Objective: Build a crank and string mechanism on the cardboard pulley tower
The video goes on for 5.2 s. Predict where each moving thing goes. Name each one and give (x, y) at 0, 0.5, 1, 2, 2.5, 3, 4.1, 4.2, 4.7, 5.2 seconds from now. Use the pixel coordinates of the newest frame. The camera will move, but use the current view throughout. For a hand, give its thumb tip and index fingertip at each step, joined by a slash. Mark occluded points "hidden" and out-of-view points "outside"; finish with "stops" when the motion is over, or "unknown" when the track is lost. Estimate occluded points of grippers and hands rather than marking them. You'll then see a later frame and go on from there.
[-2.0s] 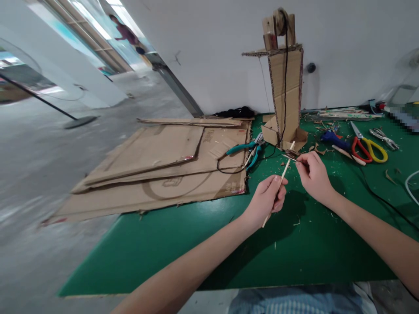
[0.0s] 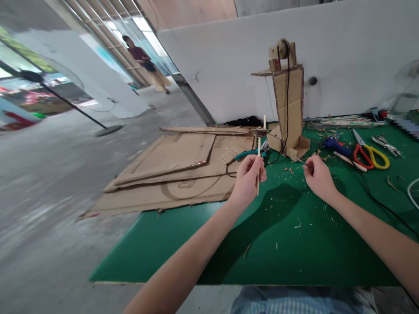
wooden stick with cardboard wheel: (260, 144) (250, 115) (281, 148) (291, 159) (290, 156) (289, 156) (286, 159) (285, 159) (283, 159) (236, 110)
thin metal awl: (302, 161) (303, 157) (302, 152) (303, 153) (303, 154) (300, 155) (300, 157) (300, 157) (300, 157) (296, 163)
left hand: (263, 157)/(260, 163) (260, 127)/(257, 131) (286, 161)/(281, 166) (292, 170)/(295, 175) (289, 168)/(292, 168) (288, 167)/(288, 174) (285, 166)/(286, 172) (285, 167)/(285, 171) (285, 167)/(283, 175) (247, 115)/(244, 119)
right hand: (305, 167)/(306, 167) (306, 164)/(308, 165) (307, 158)/(303, 158) (307, 158)/(303, 158) (307, 159)/(303, 158) (304, 160)/(300, 160) (307, 158)/(302, 162) (307, 158)/(302, 163) (307, 158)/(303, 164) (303, 163)/(300, 169)

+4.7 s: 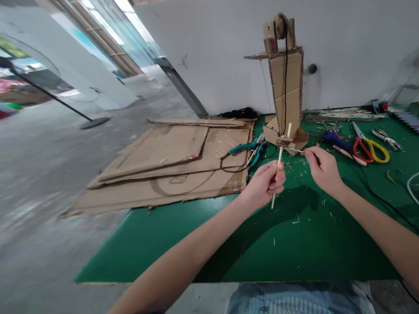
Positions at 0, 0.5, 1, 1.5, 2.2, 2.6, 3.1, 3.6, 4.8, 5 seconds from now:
wooden stick with cardboard wheel: (281, 154) (229, 100) (241, 91) (254, 109) (234, 107) (242, 109) (268, 123) (290, 134) stops
thin metal awl: (299, 151) (294, 157) (295, 158) (308, 155) (310, 155) (313, 155) (308, 162) (307, 171) (312, 170) (316, 171)
left hand: (283, 162)/(281, 170) (242, 104)/(238, 109) (251, 95)/(249, 98) (269, 114)/(264, 119) (246, 113)/(243, 115) (252, 115)/(244, 113) (268, 119)/(270, 126) (290, 132)/(288, 136) (280, 129)/(276, 138) (255, 123)/(255, 132)
right hand: (307, 153)/(302, 158) (301, 158)/(299, 164) (301, 159)/(299, 165) (292, 160)/(292, 153) (301, 154)/(304, 162) (302, 153)/(302, 162) (295, 158)/(293, 166) (288, 169)/(287, 170) (289, 167)/(297, 171) (291, 166)/(299, 170)

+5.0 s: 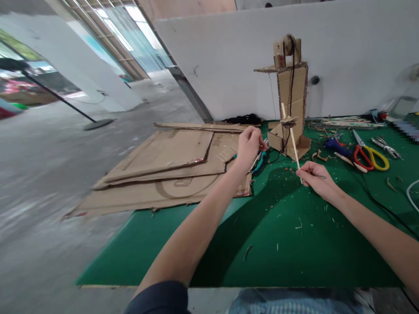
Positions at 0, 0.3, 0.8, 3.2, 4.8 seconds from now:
wooden stick with cardboard wheel: (292, 138) (290, 138) (293, 139) (255, 126) (255, 126)
thin metal awl: (318, 176) (318, 178) (317, 180) (298, 175) (298, 175)
red and yellow scissors: (367, 153) (367, 153) (367, 153) (367, 153) (342, 144)
rectangular cardboard scrap: (227, 154) (227, 154) (227, 154) (213, 147) (249, 101)
left hand: (261, 130)/(260, 138) (236, 142)/(234, 146) (299, 159)/(301, 162) (222, 143)/(217, 143) (254, 124)/(243, 111)
right hand: (295, 171)/(302, 175) (293, 173)/(300, 175) (293, 172)/(301, 176) (310, 172)/(303, 158) (339, 155)/(329, 139)

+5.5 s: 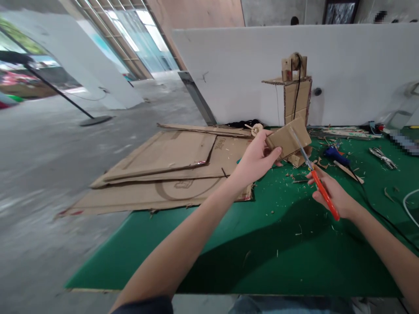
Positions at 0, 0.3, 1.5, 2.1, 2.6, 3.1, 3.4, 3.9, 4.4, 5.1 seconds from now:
thin metal awl: (301, 181) (301, 181) (301, 181) (301, 181) (301, 181) (301, 181) (301, 181) (301, 181) (302, 182) (296, 169)
red and yellow scissors: hidden hidden (310, 186) (308, 191) (331, 178) (334, 176) (338, 173) (341, 189) (338, 191) (338, 191)
rectangular cardboard scrap: (288, 140) (288, 142) (283, 159) (270, 177) (242, 166) (221, 158) stops
small cardboard strip: hidden hidden hidden (292, 178) (292, 178) (293, 188) (289, 177) (283, 182) (284, 182) (287, 189)
left hand: (284, 150)/(279, 140) (285, 153)/(281, 144) (281, 169)/(280, 162) (271, 182)/(268, 174) unknown

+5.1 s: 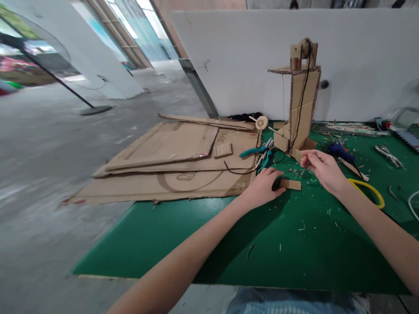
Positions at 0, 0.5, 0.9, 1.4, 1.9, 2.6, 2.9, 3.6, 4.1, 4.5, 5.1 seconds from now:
thin metal awl: (306, 163) (298, 162) (288, 159) (291, 173) (289, 176) stops
small cardboard strip: (291, 184) (292, 184) (290, 185) (291, 184) (280, 172) stops
left hand: (284, 189)/(285, 176) (285, 189)/(284, 183) (285, 189)/(284, 183) (288, 190)/(286, 182) (280, 176)/(281, 168) (280, 176)/(283, 173) (280, 176)/(284, 170) (280, 177)/(284, 173) stops
right hand: (308, 152)/(303, 156) (297, 151)/(297, 156) (294, 162)/(293, 165) (293, 168)/(292, 172) (295, 182)/(295, 180) (292, 181)/(293, 185) (292, 174)/(291, 181) unknown

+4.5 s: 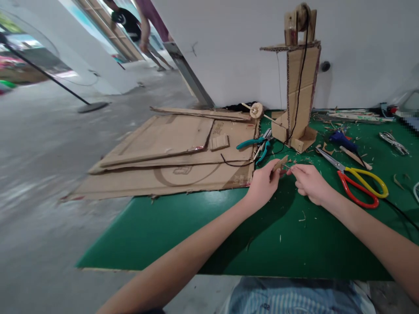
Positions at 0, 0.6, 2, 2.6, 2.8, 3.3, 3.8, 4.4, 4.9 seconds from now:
small cardboard strip: (280, 163) (280, 164) (271, 157) (284, 174) (284, 174) (288, 173) stops
left hand: (278, 170)/(283, 163) (278, 171)/(284, 164) (270, 160)/(273, 157) (279, 175)/(286, 170) (279, 179)/(283, 177) (279, 181)/(278, 182) stops
right hand: (291, 167)/(289, 175) (296, 174)/(291, 175) (293, 172)/(290, 171) (292, 177)/(289, 175) (293, 178)/(289, 176) (294, 181)/(289, 181) stops

